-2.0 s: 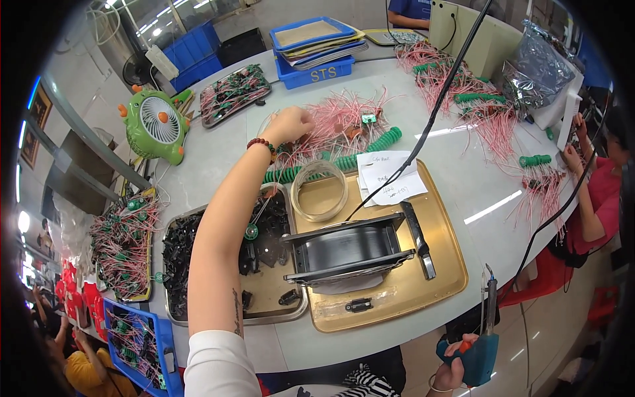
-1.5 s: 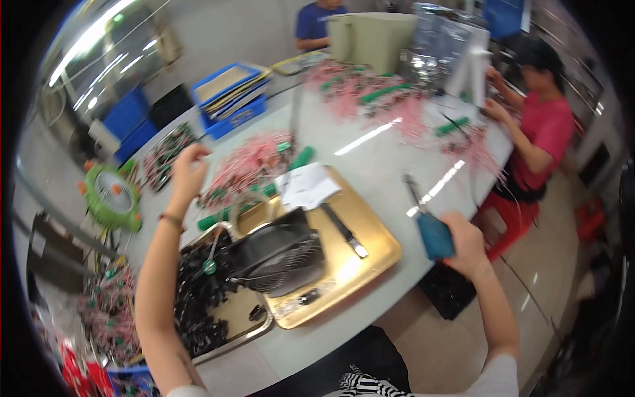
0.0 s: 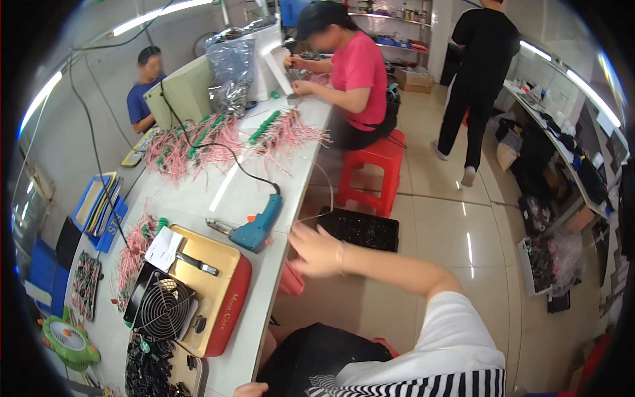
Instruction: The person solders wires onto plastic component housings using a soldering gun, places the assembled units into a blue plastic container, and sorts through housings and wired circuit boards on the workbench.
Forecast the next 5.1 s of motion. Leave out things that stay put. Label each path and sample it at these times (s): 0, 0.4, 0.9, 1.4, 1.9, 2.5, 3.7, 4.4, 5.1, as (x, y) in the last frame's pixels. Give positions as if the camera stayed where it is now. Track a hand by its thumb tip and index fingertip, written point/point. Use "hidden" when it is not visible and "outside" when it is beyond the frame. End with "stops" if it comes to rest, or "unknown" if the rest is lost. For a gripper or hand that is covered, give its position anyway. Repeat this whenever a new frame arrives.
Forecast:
left hand: outside/(269, 392) (280, 365)/(250, 352) (278, 382)/(241, 355) (248, 353)/(200, 356) (241, 362)/(179, 370) (244, 358)/(185, 368) (218, 382)/(178, 380) (232, 365)/(189, 363) (242, 372)/(206, 360)
right hand: (288, 258)/(280, 226) outside outside (286, 388)/(269, 387) (293, 388)/(278, 388) outside/(271, 388) outside outside/(239, 382) outside/(251, 392)

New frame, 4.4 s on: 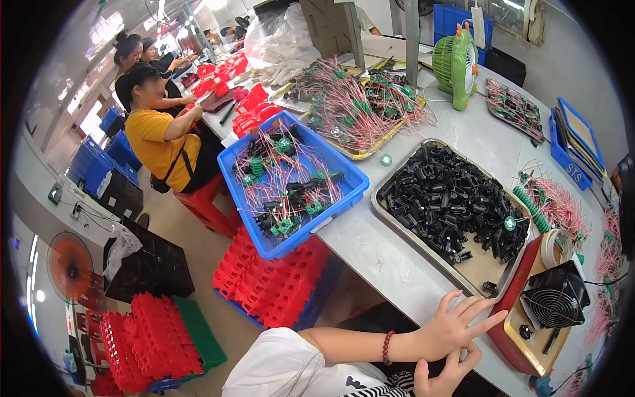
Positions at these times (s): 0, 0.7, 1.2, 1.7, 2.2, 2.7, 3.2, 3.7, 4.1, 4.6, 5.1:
left hand: (473, 337)/(503, 307) (456, 332)/(486, 307) (481, 365)/(503, 353) (480, 362)/(498, 351) (477, 352)/(492, 340) (469, 322)/(480, 307) (453, 333)/(476, 317) (463, 338)/(483, 322) (462, 334)/(479, 322) (461, 337)/(477, 325) (463, 340)/(475, 329)
right hand: (419, 360)/(456, 339) (412, 351)/(436, 338) (420, 337)/(444, 328) (426, 340)/(441, 331) (428, 341)/(438, 334) (412, 346)/(442, 330) (410, 356)/(448, 335) (433, 358)/(456, 340) (428, 357)/(453, 339) stops

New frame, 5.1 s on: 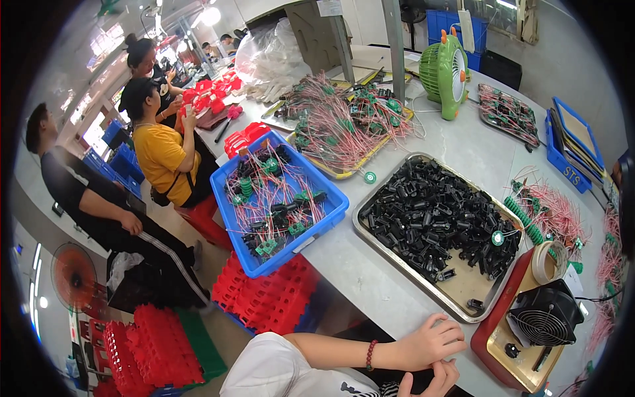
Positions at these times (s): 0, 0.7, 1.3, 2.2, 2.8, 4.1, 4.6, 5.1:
left hand: (450, 357)/(462, 346) (448, 356)/(459, 347) (446, 356)/(458, 347) (446, 355)/(456, 347) (442, 356)/(453, 347) (461, 355)/(470, 338) (446, 342)/(457, 330) (438, 347)/(450, 335)
right hand: (409, 373)/(439, 358) (412, 373)/(436, 361) (413, 373)/(436, 361) (410, 373)/(437, 359) (404, 375)/(433, 359) (386, 357)/(422, 344) (388, 350)/(418, 343) (387, 349)/(416, 345)

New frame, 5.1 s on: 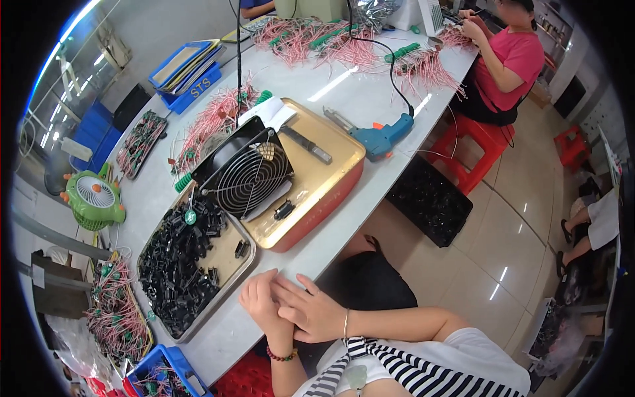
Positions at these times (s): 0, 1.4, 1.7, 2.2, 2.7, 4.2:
teal soldering gun: (378, 138) (373, 137) (378, 136) (460, 159) (457, 194) (450, 189)
left hand: (283, 287)/(274, 274) (248, 288)/(243, 277) (195, 240)/(187, 228) (202, 156)/(194, 156) (188, 140)/(192, 144) (205, 116)/(207, 111)
right hand: (290, 330)/(279, 309) (406, 138)/(381, 116) (405, 137)/(380, 121) (445, 169)/(445, 146) (442, 205)/(445, 190) (434, 202)/(441, 199)

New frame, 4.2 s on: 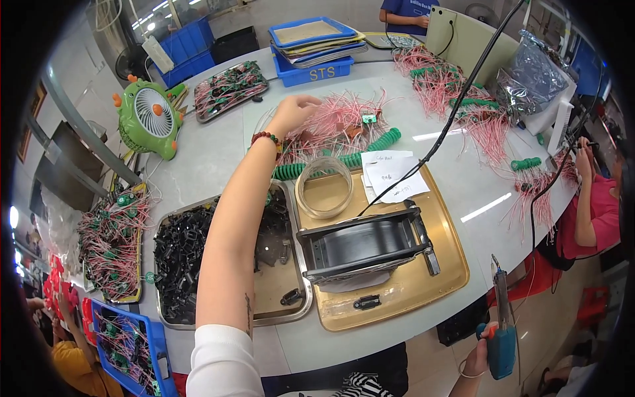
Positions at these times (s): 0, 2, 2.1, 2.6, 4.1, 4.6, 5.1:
left hand: (314, 109)/(318, 105) (315, 117)/(317, 112) (310, 115)/(311, 112) (303, 113)/(303, 111) (310, 110)/(304, 109) (317, 112)/(311, 109) (312, 111)/(314, 107)

